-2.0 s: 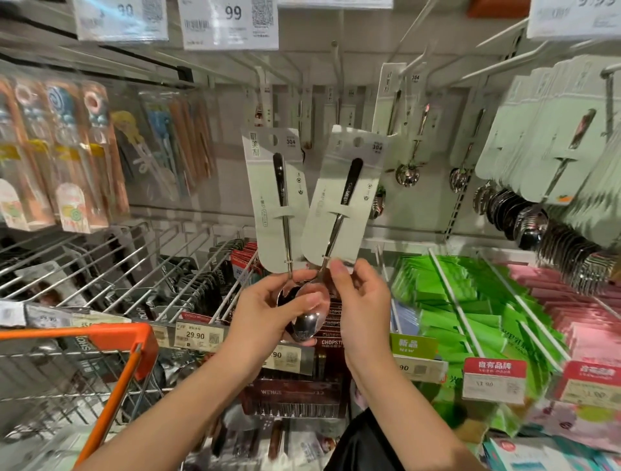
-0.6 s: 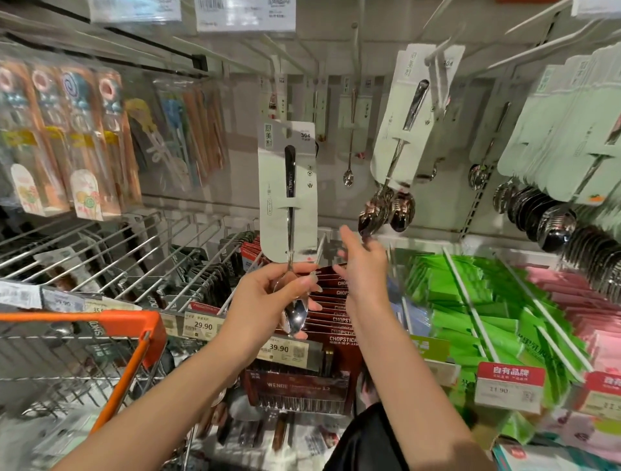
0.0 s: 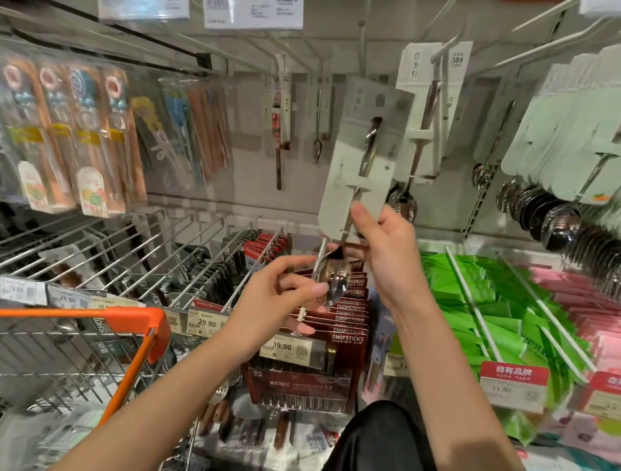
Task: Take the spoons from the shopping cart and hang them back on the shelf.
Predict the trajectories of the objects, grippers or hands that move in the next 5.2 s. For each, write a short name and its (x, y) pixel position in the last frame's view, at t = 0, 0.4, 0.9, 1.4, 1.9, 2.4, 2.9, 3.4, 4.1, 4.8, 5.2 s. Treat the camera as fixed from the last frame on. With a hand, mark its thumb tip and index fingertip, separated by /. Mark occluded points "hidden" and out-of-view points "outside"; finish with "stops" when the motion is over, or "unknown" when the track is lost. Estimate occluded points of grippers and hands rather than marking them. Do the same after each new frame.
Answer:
steel spoon on pale green card: (355, 194) (433, 155) (430, 140) (417, 141) (410, 142) stops
left hand: (325, 292)/(320, 259) (322, 285)/(303, 253) (315, 284)/(291, 260) (310, 288)/(286, 262) (306, 345)/(306, 325) (123, 333)/(138, 325) outside outside outside outside outside
right hand: (351, 205)/(339, 201) (422, 162)/(409, 188) (427, 159)/(427, 180) (397, 199)/(395, 215) (355, 244)/(341, 261) (153, 266)/(147, 294) outside outside outside outside outside

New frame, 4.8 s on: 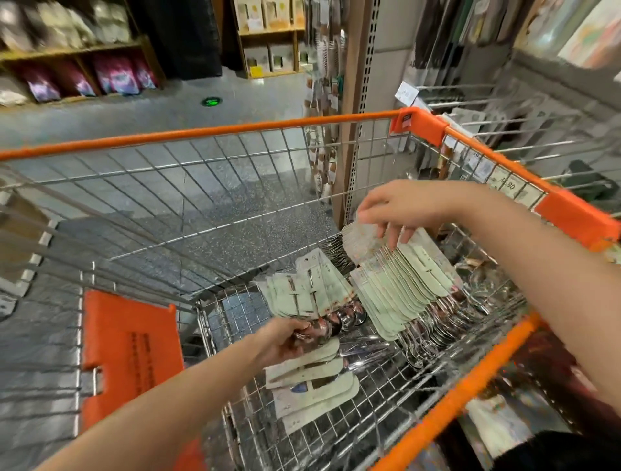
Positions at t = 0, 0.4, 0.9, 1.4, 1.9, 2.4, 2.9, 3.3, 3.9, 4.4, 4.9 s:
steel spoon on pale green card: (310, 296) (340, 228) outside hidden hidden outside hidden hidden hidden hidden hidden
steel spoon on pale green card: hidden (321, 225) outside hidden hidden hidden hidden hidden hidden hidden hidden
steel spoon on pale green card: hidden (305, 220) outside outside outside outside outside outside outside outside outside
steel spoon on pale green card: hidden (295, 220) outside outside outside outside outside outside outside outside outside
left hand: (307, 327)/(313, 332) (345, 286)/(335, 281) outside outside outside outside outside outside outside outside outside
right hand: (354, 214)/(356, 216) (463, 197)/(449, 207) outside outside outside outside outside unknown

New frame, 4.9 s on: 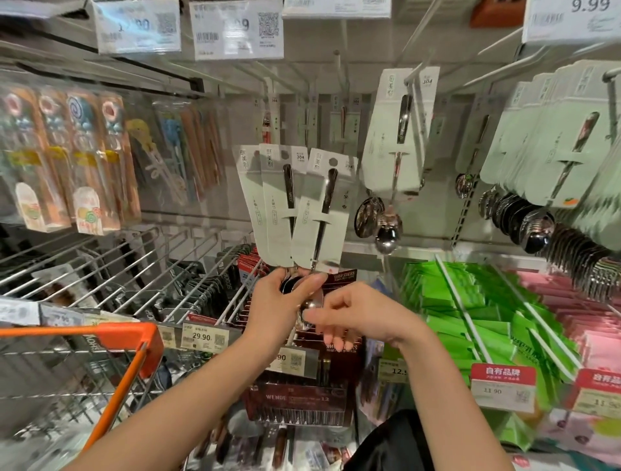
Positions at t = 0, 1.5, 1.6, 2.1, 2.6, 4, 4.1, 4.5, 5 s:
steel spoon on pale green card: (321, 219) (416, 156) (414, 151) (394, 149) (394, 149) hidden hidden hidden hidden
steel spoon on pale green card: (287, 215) (300, 219) (300, 219) (306, 216) (291, 211) (398, 152) stops
steel spoon on pale green card: (259, 214) (266, 214) (264, 213) (266, 209) (253, 205) (270, 213) (270, 215) (269, 214) (334, 156)
left hand: (319, 274)/(313, 276) (303, 260)/(313, 275) (304, 260)/(314, 275) (307, 260)/(313, 271) (290, 251)/(303, 267) (310, 261)/(321, 258) (311, 261)/(323, 258) (303, 257)/(320, 259) (279, 242)/(299, 244)
right hand: (302, 313)/(319, 331) (419, 240)/(396, 259) (418, 233)/(397, 253) (332, 253)/(325, 298) (288, 292)/(298, 313) (377, 246)/(365, 271) (356, 251)/(342, 281) (293, 292)/(298, 311) (351, 239)/(352, 267)

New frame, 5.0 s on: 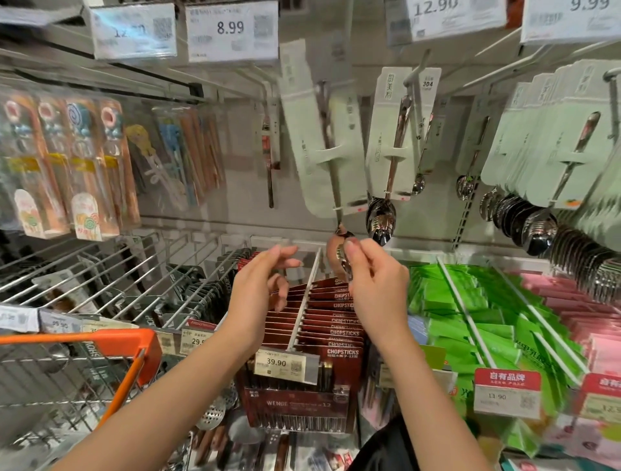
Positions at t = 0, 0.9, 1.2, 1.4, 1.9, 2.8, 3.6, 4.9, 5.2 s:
steel spoon on pale green card: (332, 159) (409, 184) (410, 165) (411, 150) (390, 154) stops
left hand: (278, 247)/(298, 249) (276, 249)/(296, 250) (277, 251)/(297, 251) (276, 250)/(296, 250) (276, 251)/(296, 252) outside/(20, 390) outside outside outside
right hand: (351, 243)/(352, 271) (385, 250)/(376, 272) (394, 240)/(387, 269) (398, 231)/(392, 262) (367, 246)/(372, 249) (46, 362)/(41, 384) outside outside outside

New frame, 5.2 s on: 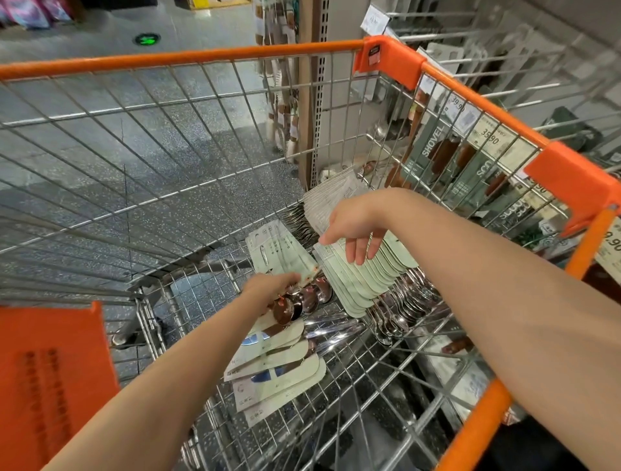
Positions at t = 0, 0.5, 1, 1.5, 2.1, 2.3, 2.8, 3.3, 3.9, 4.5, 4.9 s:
round steel spoon on pale green card: hidden (261, 274) (251, 255) (345, 141) hidden hidden hidden hidden hidden hidden hidden
round steel spoon on pale green card: hidden (259, 274) (248, 255) (345, 139) hidden hidden hidden hidden hidden hidden hidden
round steel spoon on pale green card: hidden (257, 274) (247, 255) (337, 140) outside hidden outside outside hidden outside hidden
left hand: (302, 275)/(276, 292) (272, 278)/(270, 292) (258, 273)/(267, 282) (352, 169)/(371, 190) outside unknown
right hand: (318, 238)/(329, 231) (324, 233)/(333, 227) (332, 228)/(342, 222) (372, 237)/(375, 179) outside unknown

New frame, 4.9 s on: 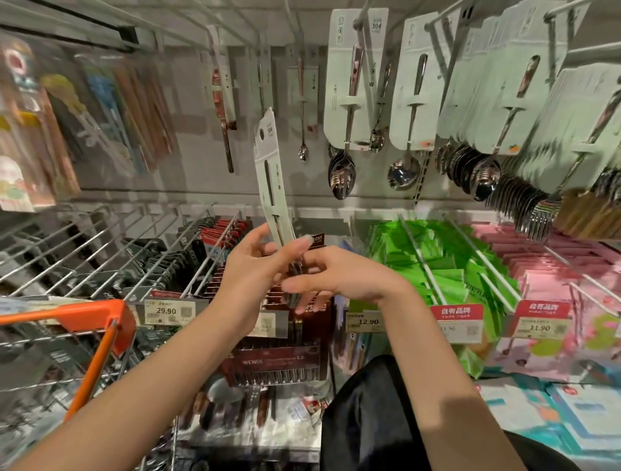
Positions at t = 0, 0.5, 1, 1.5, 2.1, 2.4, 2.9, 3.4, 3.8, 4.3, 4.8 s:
round steel spoon on pale green card: (278, 209) (317, 175) (443, 119) (449, 88) (416, 94) (416, 94) (416, 94) (416, 94) (416, 94) (416, 94) hidden
round steel spoon on pale green card: (273, 210) (256, 197) (258, 206) (263, 206) (254, 212) (251, 204) (279, 173) (459, 113) (442, 101) (431, 101) hidden
left hand: (308, 243)/(289, 223) (293, 231)/(275, 211) (294, 233)/(282, 217) (301, 237)/(285, 218) (299, 239)/(279, 221) (289, 228)/(279, 224) (259, 210)/(284, 211) (230, 209)/(261, 217) (231, 213)/(260, 220) (262, 242)/(269, 246) (7, 303)/(20, 291)
right hand: (281, 286)/(275, 275) (309, 241)/(289, 239) (391, 178)/(375, 186) (401, 161)/(388, 166) (371, 214)/(365, 215) (294, 271)/(281, 248) (327, 206)/(314, 218) (444, 187)/(432, 184) (438, 166)/(421, 170) (357, 204)/(354, 214) (68, 266)/(58, 288)

